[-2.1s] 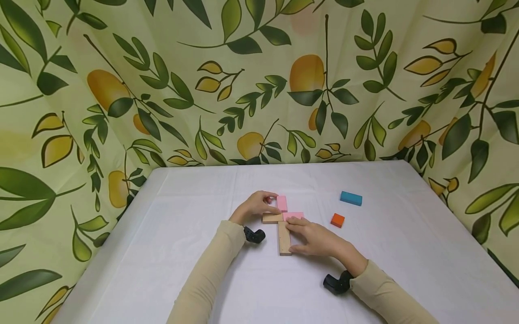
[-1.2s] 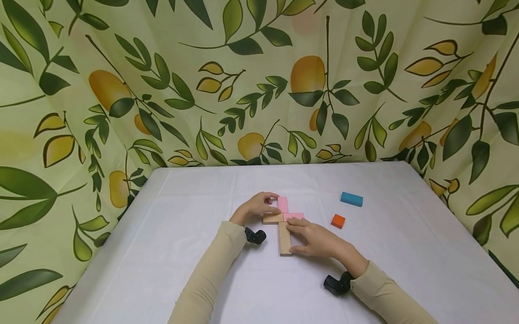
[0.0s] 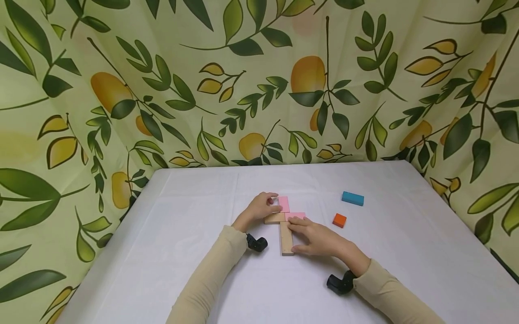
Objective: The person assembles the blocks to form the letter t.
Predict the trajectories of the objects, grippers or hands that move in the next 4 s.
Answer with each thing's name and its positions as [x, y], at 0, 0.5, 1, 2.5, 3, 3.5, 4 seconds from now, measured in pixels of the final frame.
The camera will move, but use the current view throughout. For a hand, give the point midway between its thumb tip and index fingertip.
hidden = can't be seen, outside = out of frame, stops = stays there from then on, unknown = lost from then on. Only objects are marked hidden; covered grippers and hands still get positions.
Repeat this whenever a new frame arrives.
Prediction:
left hand: [283, 203] [283, 205] [281, 206] [288, 228] [290, 234] [290, 234] unknown
right hand: [293, 241] [293, 241] [293, 241] [309, 233] [319, 232] [327, 230] [336, 228]

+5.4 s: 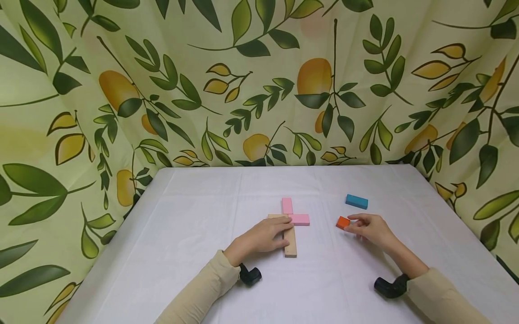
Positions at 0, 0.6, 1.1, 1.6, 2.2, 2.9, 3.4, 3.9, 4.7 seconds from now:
small orange square block: [343, 222] [343, 223] [343, 222] [342, 223] [338, 224] [334, 227] [332, 229] [327, 232] [322, 236]
right hand: [351, 227] [350, 227] [350, 227] [349, 227] [345, 229] [341, 232] [338, 233] [333, 236] [327, 240]

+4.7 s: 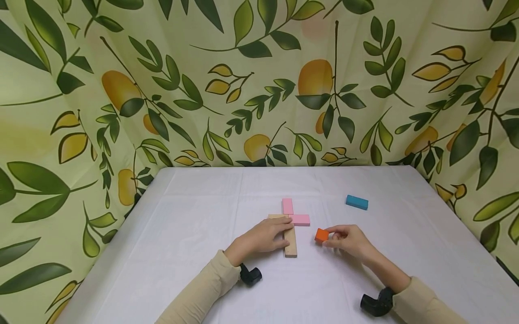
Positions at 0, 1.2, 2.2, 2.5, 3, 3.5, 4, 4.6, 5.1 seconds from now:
small orange square block: [322, 236] [314, 244] [309, 254] [307, 256] [306, 262] [304, 265] stops
right hand: [327, 240] [320, 250] [313, 260] [312, 262] [310, 268] [309, 272] [308, 271] [307, 274] [305, 274]

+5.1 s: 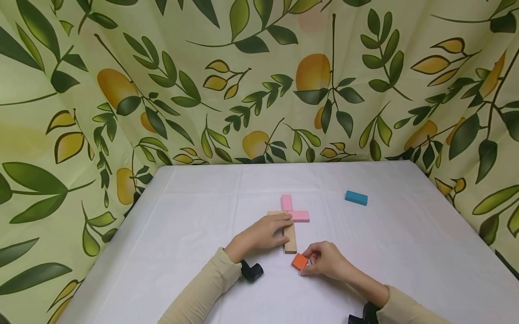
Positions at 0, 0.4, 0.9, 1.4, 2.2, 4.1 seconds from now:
right hand: [304, 270] [303, 270] [302, 269] [301, 269] [304, 267] [334, 229]

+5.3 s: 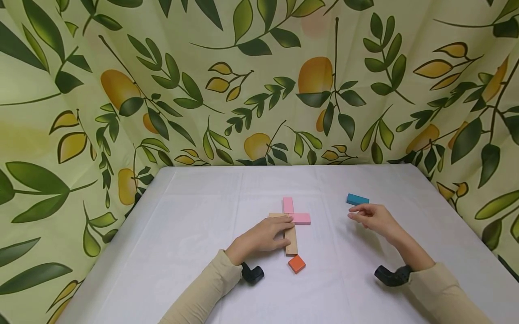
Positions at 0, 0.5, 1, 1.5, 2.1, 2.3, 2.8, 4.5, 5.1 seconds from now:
right hand: [353, 215] [360, 210] [365, 207] [370, 200] [368, 201] [367, 202] [368, 202] [366, 202] [364, 203]

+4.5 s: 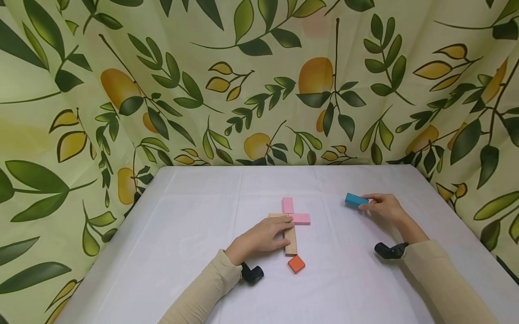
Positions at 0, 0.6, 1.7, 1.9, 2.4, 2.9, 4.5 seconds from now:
blue rectangular block: [357, 201] [354, 201] [351, 206] [350, 207] [349, 209] [347, 211] [340, 220]
right hand: [365, 203] [363, 204] [359, 208] [358, 209] [357, 211] [356, 214] [348, 224]

